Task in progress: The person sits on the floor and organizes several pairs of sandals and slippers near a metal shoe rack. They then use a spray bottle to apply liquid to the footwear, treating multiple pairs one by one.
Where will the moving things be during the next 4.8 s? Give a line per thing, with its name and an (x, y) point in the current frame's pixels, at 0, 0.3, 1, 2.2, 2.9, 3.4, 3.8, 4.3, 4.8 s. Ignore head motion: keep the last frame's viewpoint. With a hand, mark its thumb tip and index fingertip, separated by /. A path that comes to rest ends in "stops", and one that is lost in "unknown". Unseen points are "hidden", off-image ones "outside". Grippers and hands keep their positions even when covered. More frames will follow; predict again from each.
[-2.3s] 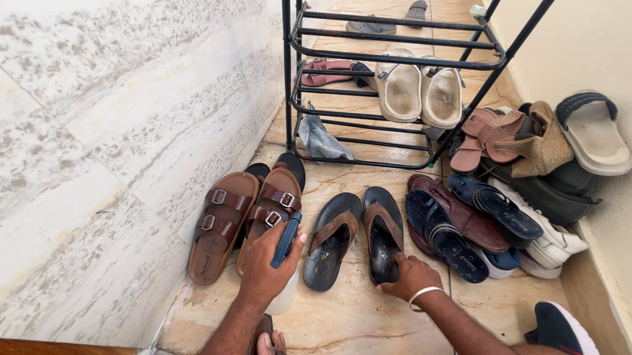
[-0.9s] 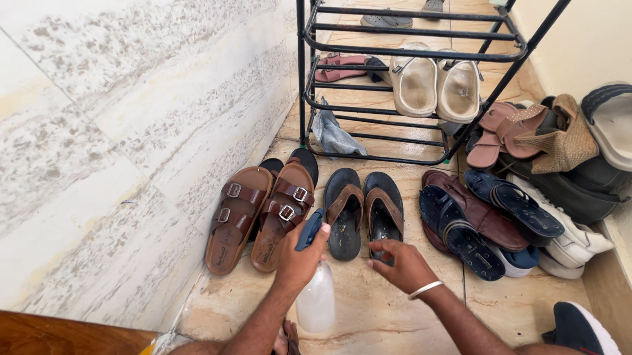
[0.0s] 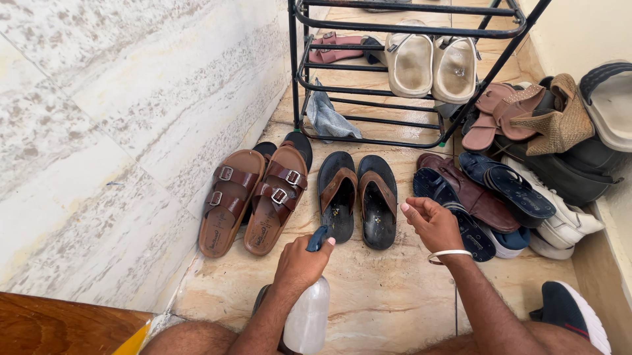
translucent spray bottle with blue trigger: (308, 298) (303, 296) (311, 296) (343, 307) (321, 292) (319, 293) (361, 289) (479, 266) (399, 253)
left hand: (330, 239)/(321, 258) (327, 239)/(316, 259) (333, 239)/(325, 260) (365, 257)/(357, 268) (339, 238)/(332, 255) (334, 233)/(325, 251) (379, 258)/(341, 236) (295, 209)/(289, 200) (267, 201)/(265, 190)
right hand: (403, 206)/(407, 202) (403, 207)/(407, 201) (396, 213)/(402, 203) (422, 196)/(426, 189) (420, 200)/(422, 194) (386, 224)/(393, 207) (337, 273)/(341, 237) (426, 245)/(434, 239) (370, 251)/(389, 247)

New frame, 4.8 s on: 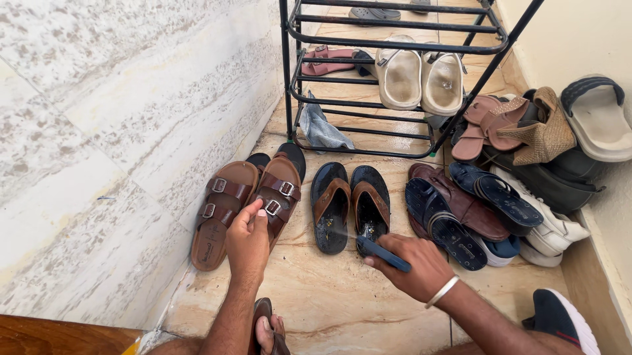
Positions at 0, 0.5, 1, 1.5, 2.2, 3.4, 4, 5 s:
translucent spray bottle with blue trigger: (394, 263) (351, 244) (436, 274) (479, 267) (459, 280) (471, 253) (488, 256) (473, 258)
black flip-flop with brown straps: (370, 210) (370, 210) (370, 210) (370, 210) (370, 210) (377, 215) (276, 168) (286, 154)
black flip-flop with brown straps: (330, 207) (330, 207) (330, 207) (330, 207) (330, 207) (338, 200) (279, 134) (287, 141)
left hand: (261, 211)/(260, 201) (256, 208)/(254, 198) (265, 211)/(264, 201) (285, 222)/(282, 213) (290, 225)/(287, 216) (359, 216)/(351, 214) (275, 144)/(268, 140) (293, 130)/(283, 129)
right hand: (366, 262)/(384, 257) (328, 246)/(347, 244) (394, 268)/(407, 262) (442, 252)/(458, 251) (422, 262)/(429, 256) (437, 238)/(447, 237) (448, 245)/(456, 246) (441, 247)/(447, 237)

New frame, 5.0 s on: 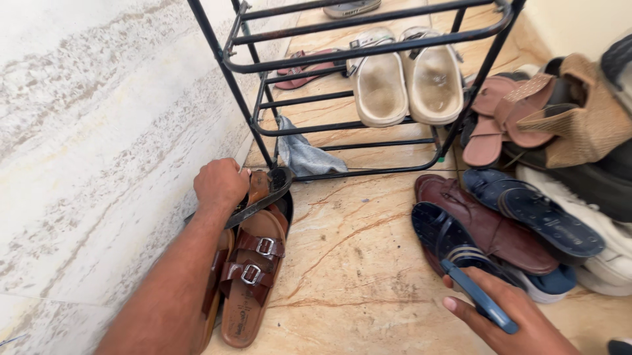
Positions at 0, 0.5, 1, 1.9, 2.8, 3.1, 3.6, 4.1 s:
translucent spray bottle with blue trigger: (491, 311) (451, 335) (369, 349) (351, 335) (328, 337) (332, 338) (332, 351) outside
black flip-flop with brown straps: (247, 205) (224, 215) stops
black flip-flop with brown straps: (243, 190) (209, 203) stops
left hand: (248, 175)/(238, 176) outside/(380, 283) (371, 350)/(347, 289) (356, 343)/(341, 301) (345, 323)/(329, 300) (345, 325)/(332, 302) (346, 330)/(332, 306) (361, 340)/(336, 312)
right hand: (447, 301)/(454, 280) (410, 313)/(425, 276) outside/(364, 303) outside/(351, 321) outside/(399, 321) (403, 353)/(401, 320) (399, 349)/(397, 317) (402, 341)/(401, 312)

